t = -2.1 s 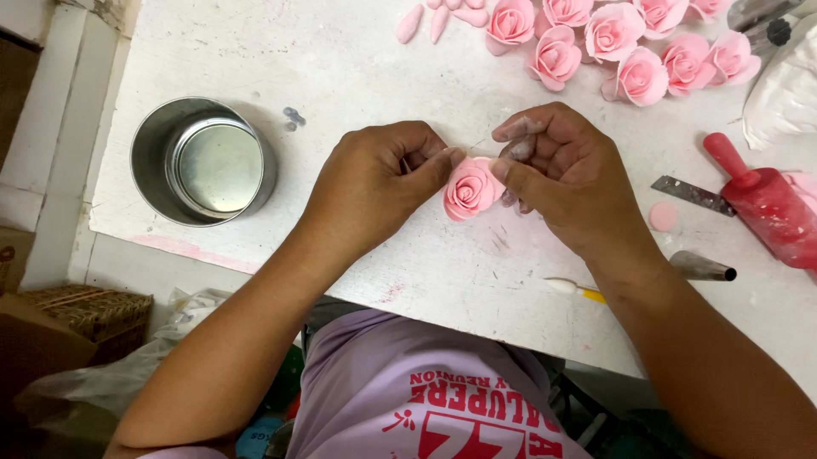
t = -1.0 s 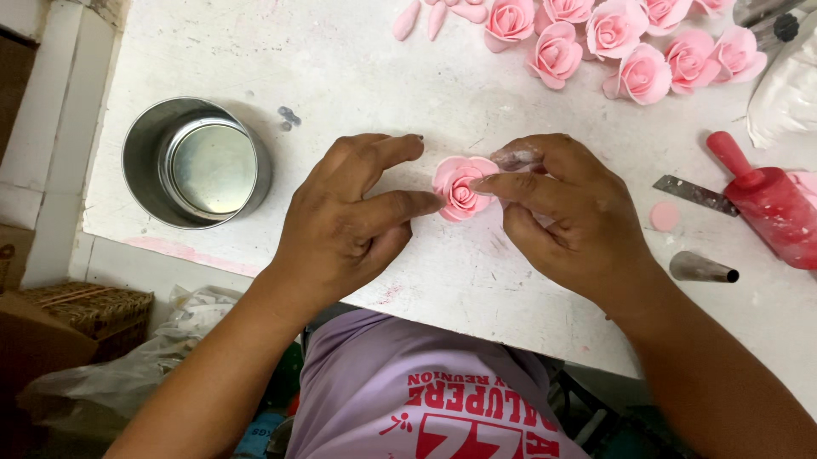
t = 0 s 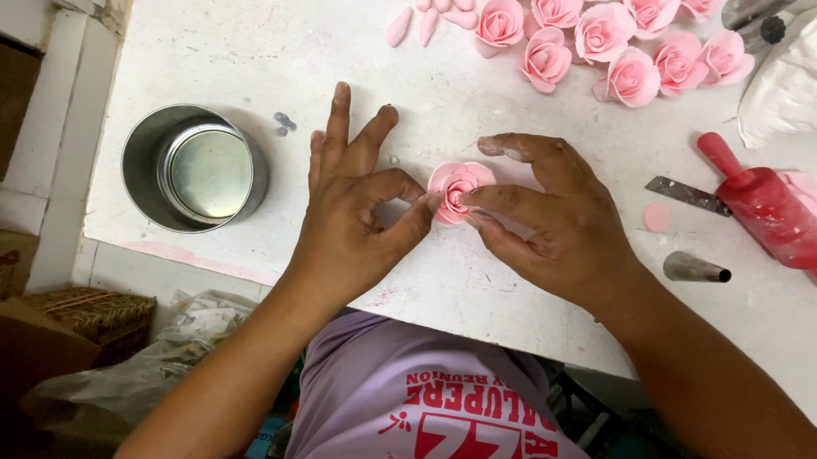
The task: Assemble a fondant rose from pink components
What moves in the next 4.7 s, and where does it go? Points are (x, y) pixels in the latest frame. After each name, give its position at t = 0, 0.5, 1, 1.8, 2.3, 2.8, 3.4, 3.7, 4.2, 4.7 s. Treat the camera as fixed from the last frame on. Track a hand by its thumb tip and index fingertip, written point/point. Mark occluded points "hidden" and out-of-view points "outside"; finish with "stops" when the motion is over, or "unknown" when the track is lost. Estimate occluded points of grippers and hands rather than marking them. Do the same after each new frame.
yellow modelling tool with white tips: (589, 297) (589, 297) (589, 297) (589, 297) (589, 297) (589, 297) (616, 294) (589, 294) (583, 295) (582, 286)
small pink fondant petal disc: (656, 217) (656, 217) (656, 217) (656, 217) (656, 217) (656, 217) (568, 276) (560, 272) stops
left hand: (437, 205)/(420, 212) (434, 221)/(417, 224) (434, 218)/(422, 223) (445, 169)/(428, 173) (441, 166)/(432, 154) (581, 277)/(616, 261) (550, 279)/(570, 253) (508, 303)/(542, 281) (497, 306)/(532, 279) (500, 295)/(537, 268)
right hand: (471, 209)/(467, 194) (472, 209)/(467, 197) (469, 211)/(468, 197) (489, 174)/(491, 120) (504, 171)/(508, 116) (612, 325)/(621, 295) (648, 316)/(645, 302) (615, 307)/(609, 297) (614, 311)/(602, 301) (614, 302)/(601, 291)

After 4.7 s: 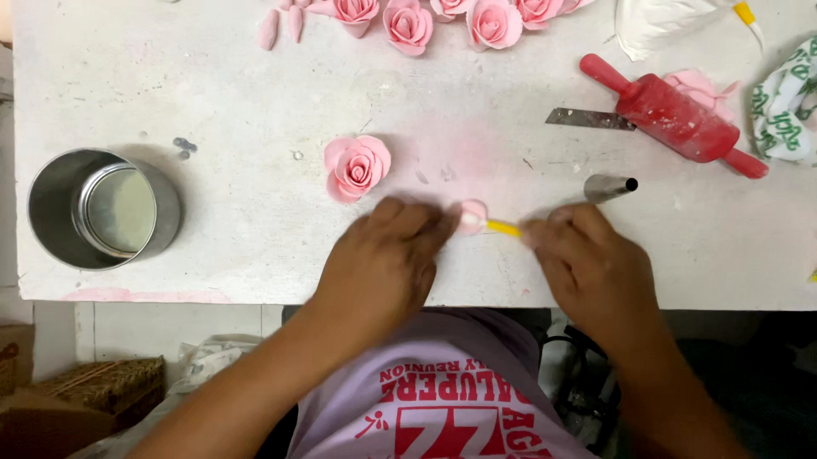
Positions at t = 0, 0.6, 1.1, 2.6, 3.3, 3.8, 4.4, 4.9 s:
large pink fondant rose: (357, 167) (357, 167) (357, 167) (357, 167) (357, 167) (357, 167) (362, 167) (374, 172)
yellow modelling tool with white tips: (516, 232) (520, 216) (524, 231) (517, 230) (533, 209) (545, 201) hidden hidden
left hand: (425, 257)/(455, 224) (437, 233)/(461, 205) (446, 261)/(475, 205) (443, 264)/(469, 212) (462, 223)/(462, 162) (420, 288)/(426, 234) (307, 226)/(331, 177) (279, 225)/(256, 151)
right hand: (538, 237)/(526, 231) (534, 213)/(526, 207) (545, 239)/(529, 227) (528, 234)/(517, 218) (542, 210)/(536, 197) (554, 206)/(557, 177) (402, 118)/(384, 135) (418, 206)/(398, 107)

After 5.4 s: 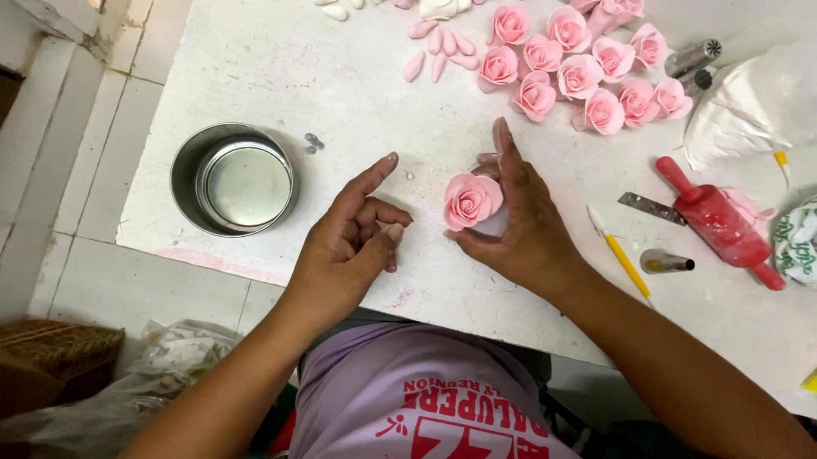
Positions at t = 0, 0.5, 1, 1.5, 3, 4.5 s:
large pink fondant rose: (472, 201) (474, 199) (520, 206) (507, 216) (411, 125) (411, 126)
left hand: (395, 234)/(391, 160) (401, 231)/(394, 159) (471, 249)/(466, 188) (458, 255)/(454, 218) (360, 234)/(364, 207) (393, 186)/(378, 120)
right hand: (450, 238)/(504, 126) (465, 226)/(494, 126) (494, 256)/(568, 77) (474, 270)/(553, 88) (396, 156)/(415, 45) (424, 183)/(430, 95)

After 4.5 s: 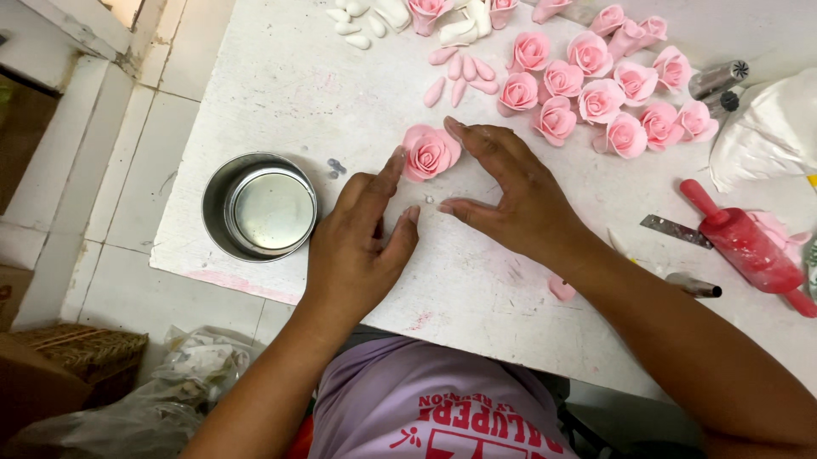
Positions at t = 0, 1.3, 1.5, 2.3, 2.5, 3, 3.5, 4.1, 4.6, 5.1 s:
small pink fondant petal disc: (562, 288) (633, 272) (622, 262) hidden hidden hidden hidden hidden hidden hidden
lump of pink fondant scraps: (779, 233) (779, 233) (732, 236) (558, 245) (540, 255) (540, 253) (540, 251) (553, 243) (564, 236) hidden
left hand: (413, 213)/(400, 150) (598, 279)/(618, 244) (600, 259)/(604, 249) (560, 268)/(576, 223) (555, 299)/(571, 238) (525, 266)/(514, 266) (579, 266)/(592, 227) (557, 272)/(547, 249) (601, 285)/(617, 221) (548, 270)/(538, 247)
right hand: (443, 207)/(450, 124) (620, 271)/(632, 248) (770, 251)/(776, 232) (615, 277)/(620, 261) (576, 284)/(585, 269) (562, 250)/(545, 178) (658, 189)/(609, 131) (581, 259)/(617, 167) (734, 215)/(685, 134) (576, 236)/(622, 173)

